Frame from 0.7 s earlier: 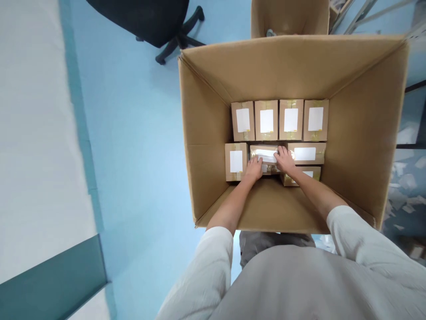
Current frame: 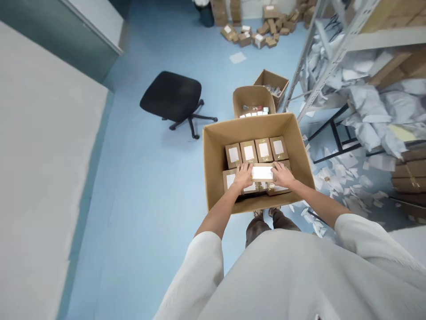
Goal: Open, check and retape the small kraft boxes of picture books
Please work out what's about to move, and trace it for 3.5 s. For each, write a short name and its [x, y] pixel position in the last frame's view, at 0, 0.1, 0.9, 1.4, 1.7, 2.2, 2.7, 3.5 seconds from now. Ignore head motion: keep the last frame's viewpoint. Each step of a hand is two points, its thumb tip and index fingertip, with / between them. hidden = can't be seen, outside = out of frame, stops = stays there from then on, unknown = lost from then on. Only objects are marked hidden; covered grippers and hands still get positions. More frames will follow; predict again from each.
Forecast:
small kraft box with white label: [262, 173] [267, 172] [347, 203] [411, 260] [416, 283] [421, 285] [425, 294] [425, 294]
left hand: [251, 182]/[254, 163] [255, 180]/[259, 160] [328, 196]/[357, 187] [390, 254]/[408, 252] [398, 283]/[413, 283] [399, 278]/[415, 277] [350, 222]/[359, 213] [262, 184]/[263, 175]
right hand: [274, 182]/[271, 172] [279, 182]/[277, 171] [346, 225]/[359, 216] [397, 276]/[415, 279] [407, 297]/[423, 304] outside [375, 237]/[374, 229] [294, 184]/[292, 177]

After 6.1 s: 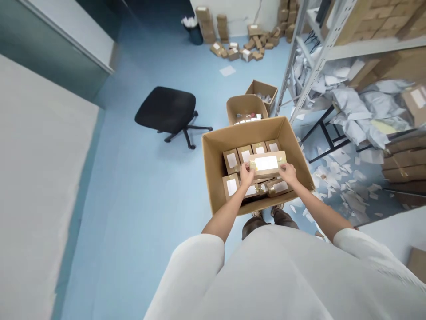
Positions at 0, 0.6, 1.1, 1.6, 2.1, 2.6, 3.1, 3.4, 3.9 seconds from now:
taped kraft box with white label: [268, 164] [330, 162] [386, 216] [402, 240] [419, 251] [423, 254] stops
left hand: [251, 168]/[249, 162] [306, 157]/[311, 148] [370, 205]/[378, 201] [385, 238]/[394, 232] [386, 233]/[395, 228] [321, 192]/[326, 185] [266, 181]/[267, 175] [264, 186]/[265, 182] [273, 189]/[271, 186]
right hand: [280, 170]/[279, 167] [347, 180]/[350, 173] [401, 240]/[406, 235] [411, 268]/[416, 260] [405, 257]/[406, 245] [342, 202]/[337, 193] [295, 183]/[292, 178] [287, 183]/[285, 179] [281, 187]/[282, 181]

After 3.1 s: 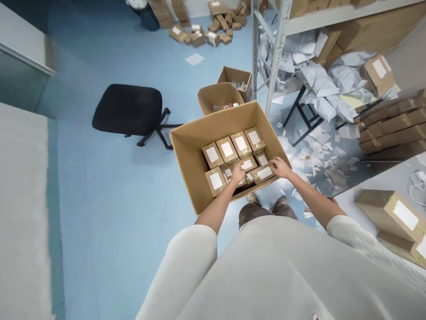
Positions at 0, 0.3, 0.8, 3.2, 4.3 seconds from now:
taped kraft box with white label: [264, 173] [264, 173] [262, 173] [253, 144] [358, 180]
left hand: [244, 170]/[245, 164] [244, 175]/[246, 171] [256, 177]/[254, 174] [235, 143]/[232, 132] [343, 172]/[351, 159]
right hand: [272, 167]/[269, 162] [266, 169]/[265, 165] [263, 174]/[265, 168] [270, 143]/[271, 134] [372, 195]/[376, 186]

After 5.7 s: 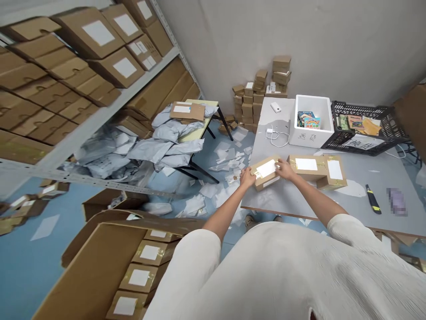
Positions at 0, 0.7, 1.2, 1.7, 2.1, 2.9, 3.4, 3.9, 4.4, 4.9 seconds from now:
taped kraft box with white label: [307, 167] [307, 167] [307, 167] [307, 167] [307, 167] [304, 165] [297, 163] [297, 160] [292, 160] [284, 165]
taped kraft box with white label: [266, 172] [267, 165] [259, 161] stops
left hand: [253, 176]/[251, 169] [262, 178]/[260, 167] [254, 169]/[252, 166] [254, 173]/[252, 166] [255, 172]/[257, 161] [292, 175]/[294, 166] [290, 169]/[288, 168] [290, 175]/[292, 167] [283, 176]/[285, 167] [266, 179]/[267, 165]
right hand: [277, 169]/[274, 164] [272, 170]/[274, 161] [261, 171]/[261, 162] [261, 180]/[261, 175] [268, 175]/[267, 171] [316, 172]/[315, 167] [308, 161]/[308, 155] [299, 167]/[305, 159] [292, 168]/[292, 161] [288, 176]/[294, 164]

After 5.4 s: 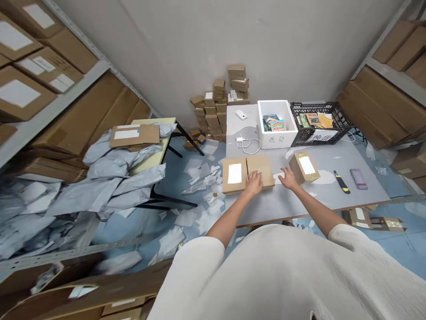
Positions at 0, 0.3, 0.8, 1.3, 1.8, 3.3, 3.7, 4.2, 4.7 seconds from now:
small kraft box with white label: [304, 167] [304, 166] [299, 163] [289, 166] [281, 166] [320, 168] [320, 169] [317, 169] [314, 176]
left hand: [260, 182]/[262, 173] [280, 178]/[282, 170] [301, 179]/[299, 169] [275, 182]/[273, 171] [276, 182]/[278, 173] [317, 179]/[313, 171] [319, 185]/[316, 173] [309, 182]/[302, 169] unknown
right hand: [279, 176]/[280, 169] [299, 171]/[299, 165] [305, 169]/[302, 162] [291, 180]/[288, 169] [288, 174]/[288, 165] [326, 179]/[324, 171] [323, 168]/[319, 159] [321, 167]/[317, 159] [327, 177]/[324, 170]

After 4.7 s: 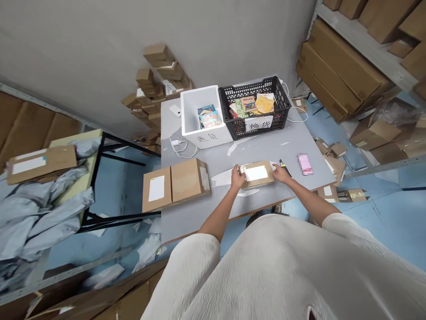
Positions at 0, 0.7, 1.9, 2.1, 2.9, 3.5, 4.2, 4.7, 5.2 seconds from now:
small kraft box with white label: [256, 174] [256, 173] [256, 175] [257, 172] [259, 177] [260, 175] [256, 168] stops
right hand: [271, 172]/[271, 164] [267, 165]/[270, 158] [270, 169]/[272, 162] [270, 166]/[272, 157] [272, 172]/[273, 164] [270, 165]/[272, 157] [270, 164]/[268, 164] [274, 156]/[271, 157] [262, 163]/[266, 159]

